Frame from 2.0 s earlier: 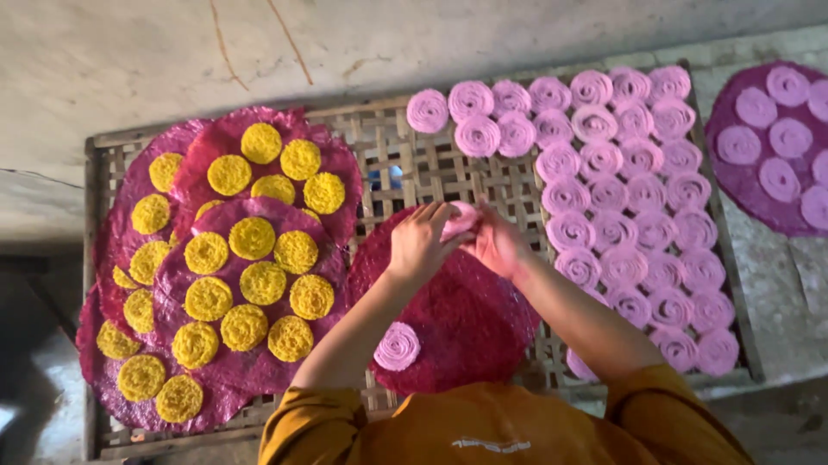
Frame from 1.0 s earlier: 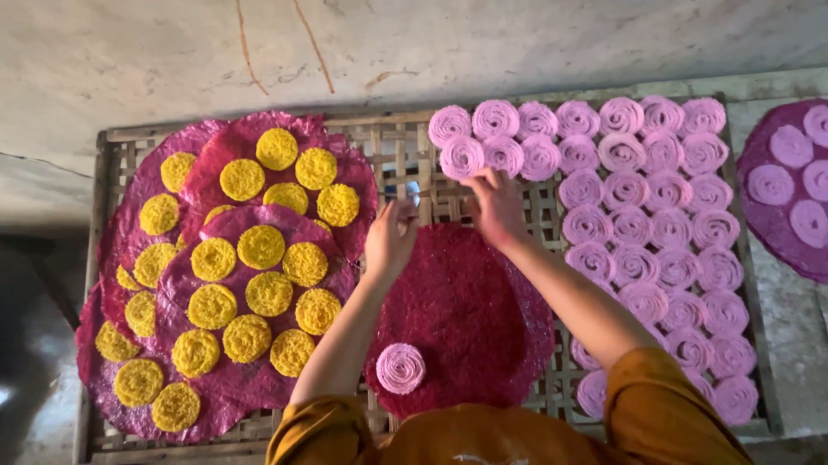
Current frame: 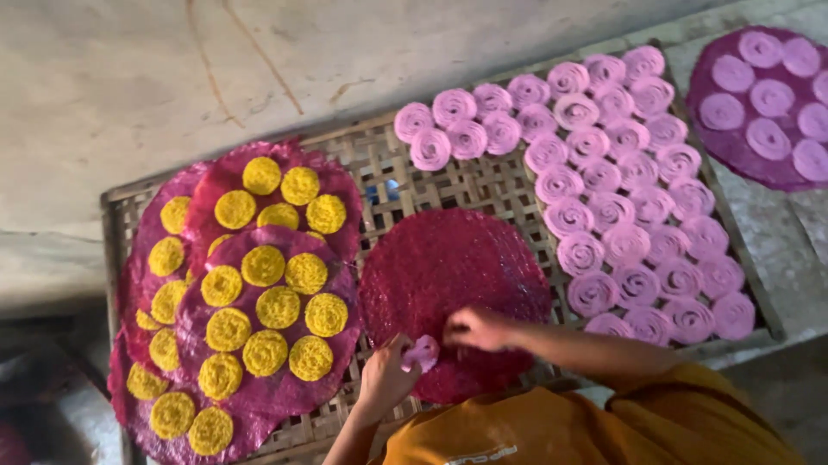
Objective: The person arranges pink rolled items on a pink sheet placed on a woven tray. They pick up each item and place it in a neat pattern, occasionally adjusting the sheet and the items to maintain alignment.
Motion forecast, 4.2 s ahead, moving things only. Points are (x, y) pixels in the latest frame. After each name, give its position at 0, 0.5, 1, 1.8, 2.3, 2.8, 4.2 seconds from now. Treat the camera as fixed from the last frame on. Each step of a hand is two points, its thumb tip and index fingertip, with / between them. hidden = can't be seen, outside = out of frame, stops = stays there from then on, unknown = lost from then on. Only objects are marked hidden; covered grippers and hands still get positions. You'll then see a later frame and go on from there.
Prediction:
round dark red plastic sheet: (453, 301) (453, 301) (453, 301) (680, 107) outside outside outside
round magenta plastic sheet: (766, 107) (766, 107) (766, 107) (766, 107) (766, 107) (788, 119) outside
pink dough spiral: (419, 354) (506, 194) (509, 148) (544, 156) stops
pink dough spiral: (822, 88) (822, 88) (822, 88) (822, 88) (822, 88) (822, 88) outside
pink dough spiral: (801, 56) (801, 56) (801, 56) (801, 56) (801, 56) (801, 56) outside
pink dough spiral: (814, 121) (814, 121) (814, 121) (814, 121) (814, 121) (814, 121) outside
pink dough spiral: (811, 160) (811, 160) (811, 160) (811, 160) (811, 160) (811, 160) outside
pink dough spiral: (771, 97) (771, 97) (771, 97) (771, 97) (771, 97) (771, 97) outside
pink dough spiral: (767, 138) (767, 138) (767, 138) (767, 138) (767, 138) (767, 138) outside
pink dough spiral: (761, 49) (761, 49) (761, 49) (761, 49) (761, 49) (761, 49) outside
pink dough spiral: (732, 74) (732, 74) (732, 74) (732, 74) (732, 74) (732, 74) outside
pink dough spiral: (721, 111) (721, 111) (721, 111) (721, 111) (721, 111) (721, 111) outside
left hand: (416, 361)/(410, 345) (498, 188)/(502, 182) (486, 146)/(474, 130) (428, 259)/(418, 244) (647, 257)/(648, 235) (804, 295)/(807, 275) (792, 167)/(787, 148)
right hand: (441, 338)/(440, 339) (519, 193)/(512, 189) (516, 151)/(525, 124) (783, 122)/(778, 103) outside (774, 182)/(775, 178) outside

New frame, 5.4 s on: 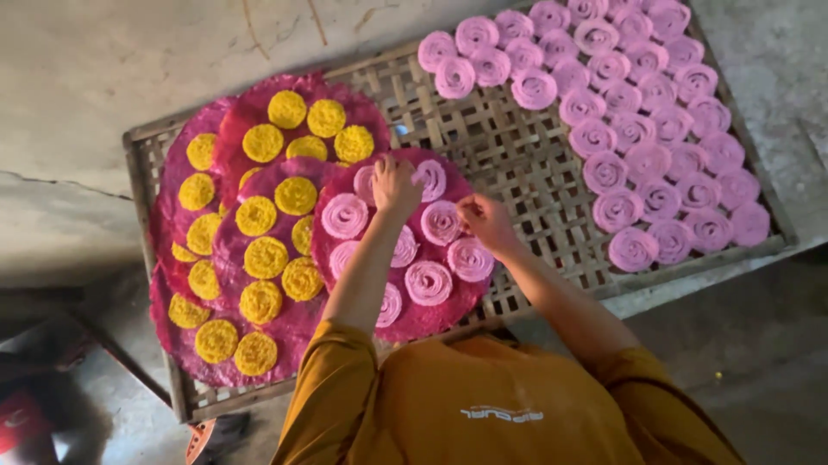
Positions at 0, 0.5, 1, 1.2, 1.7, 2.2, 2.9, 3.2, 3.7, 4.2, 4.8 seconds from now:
pink dough spiral: (428, 180) (467, 185) (474, 132) (472, 122) stops
left hand: (422, 181)/(410, 168) (466, 172)/(456, 154) (457, 121)/(473, 123) (468, 125)/(473, 117) (472, 120)/(466, 103) (476, 111)/(468, 91) (463, 103)/(462, 81) (466, 108)/(465, 97) (466, 99)/(455, 92) (458, 109)/(455, 91) (461, 94)/(460, 80)
right hand: (459, 208)/(457, 207) (479, 160)/(461, 165) (486, 132)/(477, 103) (489, 122)/(477, 97) (487, 107)/(494, 89) (487, 101)/(493, 78) (495, 95)/(496, 77) (492, 99)/(496, 93) (488, 97)/(497, 92) (476, 98)/(488, 89) (487, 95)/(495, 80)

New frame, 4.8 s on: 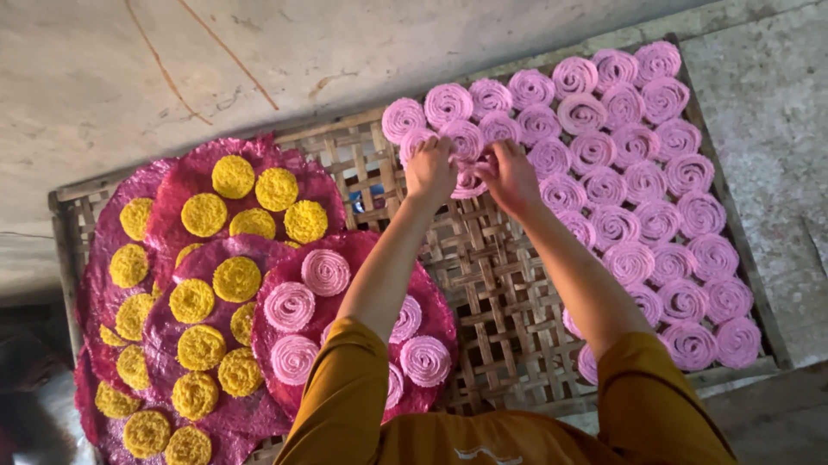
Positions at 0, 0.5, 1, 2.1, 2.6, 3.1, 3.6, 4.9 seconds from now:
pink dough spiral: (467, 178) (468, 172) (471, 175) (477, 175) (476, 177) (475, 179) (476, 185) (487, 167)
pink dough spiral: (325, 273) (325, 273) (325, 273) (325, 273) (325, 273) (325, 273) (325, 273) (358, 277)
left hand: (454, 164)/(453, 150) (451, 171)/(450, 159) (456, 174)/(453, 160) (464, 195)/(465, 180) (470, 204)/(468, 188) (463, 171)/(452, 162) (462, 169)/(454, 159) (360, 269)/(351, 259)
right hand: (481, 169)/(488, 153) (480, 169)/(488, 159) (478, 159)/(489, 153) (503, 174)/(504, 164) (494, 192)/(497, 183) (484, 171)/(492, 163) (488, 176)/(495, 170) (399, 280)/(396, 272)

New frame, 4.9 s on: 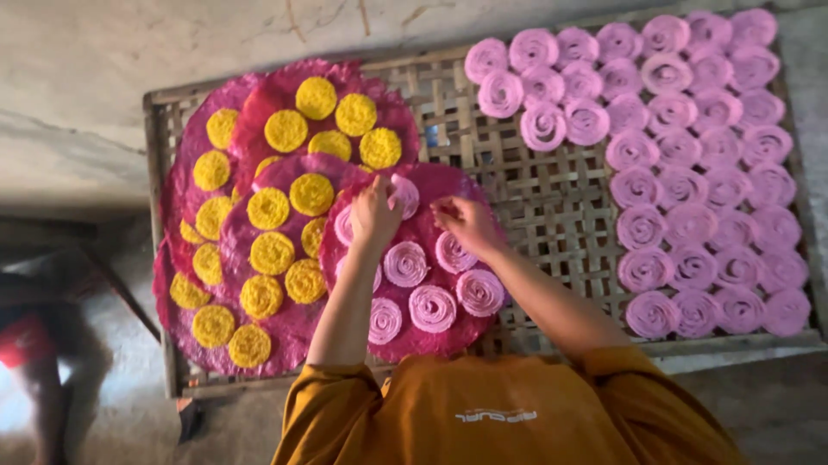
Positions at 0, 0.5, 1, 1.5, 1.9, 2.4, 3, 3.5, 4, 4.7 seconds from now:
pink dough spiral: (400, 198) (486, 159) (491, 130) (497, 101) stops
pink dough spiral: (454, 251) (454, 251) (454, 251) (455, 224) (541, 177) (567, 139) (594, 118) (594, 118) (594, 118) (609, 124)
pink dough spiral: (480, 292) (480, 292) (480, 292) (480, 292) (480, 292) (480, 292) (509, 243) (593, 176) (630, 135) (647, 141)
left hand: (399, 198)/(392, 187) (479, 143)/(480, 136) (477, 125)/(475, 104) (457, 230)/(452, 216) (531, 162)/(532, 151) (548, 141)/(545, 123) (495, 256)/(491, 239) (561, 177)/(560, 171) (578, 135)/(586, 120) (599, 123)/(601, 114)
right hand: (436, 213)/(434, 206) (497, 157)/(490, 146) (509, 128)/(516, 92) (476, 240)/(468, 231) (555, 185)/(548, 175) (582, 138)/(594, 110) (529, 248)/(524, 247) (585, 190)/(575, 184) (615, 147)/(621, 124) (618, 125)/(615, 114)

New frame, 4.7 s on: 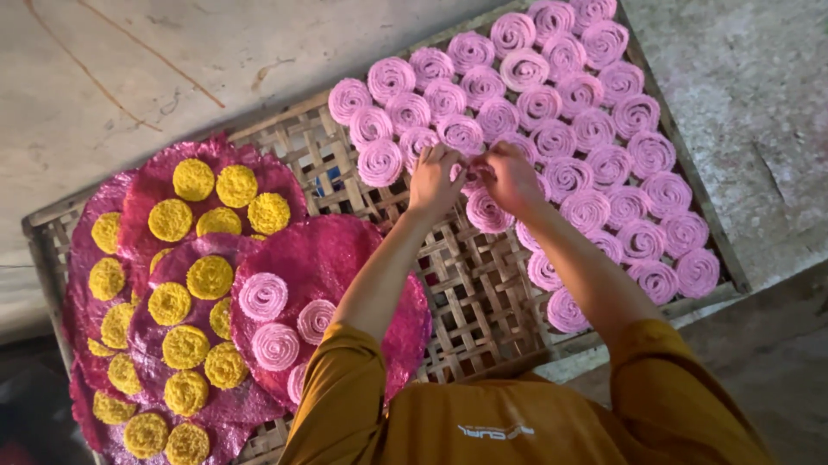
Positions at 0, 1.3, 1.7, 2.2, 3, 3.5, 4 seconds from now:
pink dough spiral: (472, 173) (468, 168) (471, 163) (530, 142) stops
pink dough spiral: (318, 322) (318, 322) (318, 322) (318, 322) (354, 305) (501, 244) (498, 234)
left hand: (464, 173)/(463, 163) (454, 176)/(460, 159) (458, 175)/(463, 161) (375, 255)/(366, 230) (366, 302)/(359, 293) (484, 235)/(485, 226) (465, 237)/(462, 224)
right hand: (481, 172)/(476, 161) (476, 167)/(477, 159) (488, 154)/(486, 146) (518, 187)/(516, 185) (404, 315)/(393, 319) (502, 244)/(495, 235) (505, 236)/(511, 203)

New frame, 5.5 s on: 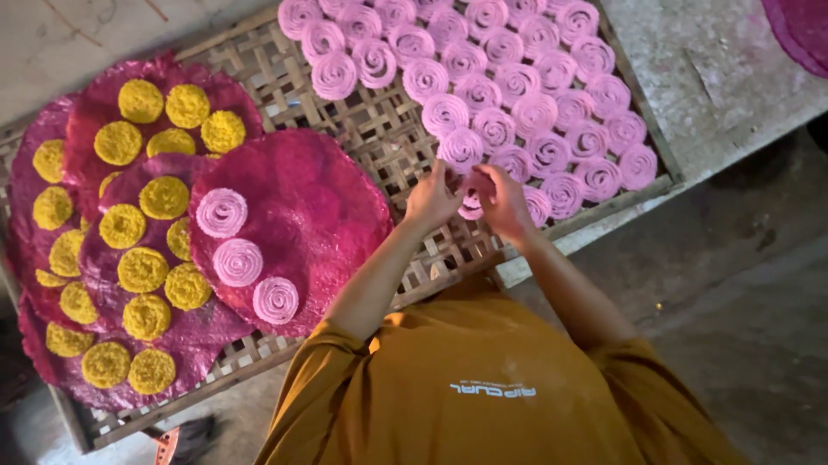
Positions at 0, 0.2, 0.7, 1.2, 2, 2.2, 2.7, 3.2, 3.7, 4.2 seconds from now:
pink dough spiral: (471, 198) (476, 196) (472, 190) (490, 203) stops
pink dough spiral: (221, 213) (221, 213) (221, 213) (221, 213) (351, 204) (455, 225) (516, 239) (518, 248) stops
pink dough spiral: (237, 262) (237, 262) (237, 262) (237, 262) (237, 262) (237, 262) (237, 262) (227, 283) (271, 287) (413, 121)
pink dough spiral: (276, 300) (276, 300) (276, 300) (276, 300) (276, 300) (276, 300) (276, 300) (276, 300) (292, 299) (307, 299)
left hand: (462, 194)/(454, 177) (461, 198)/(458, 180) (442, 189)/(438, 171) (236, 235)/(214, 221) (354, 207)/(349, 199) (442, 226)/(437, 207) (505, 233)/(505, 217) (260, 254)/(235, 242) (300, 262)/(283, 256) (329, 289)/(300, 267)
right hand: (480, 189)/(477, 168) (482, 194)/(478, 170) (485, 189)/(482, 162) (478, 195)/(469, 179) (388, 201)/(371, 201) (468, 225)/(457, 214) (524, 239)/(532, 221) (449, 255)/(445, 237) (333, 252)/(322, 259) (421, 123)/(417, 108)

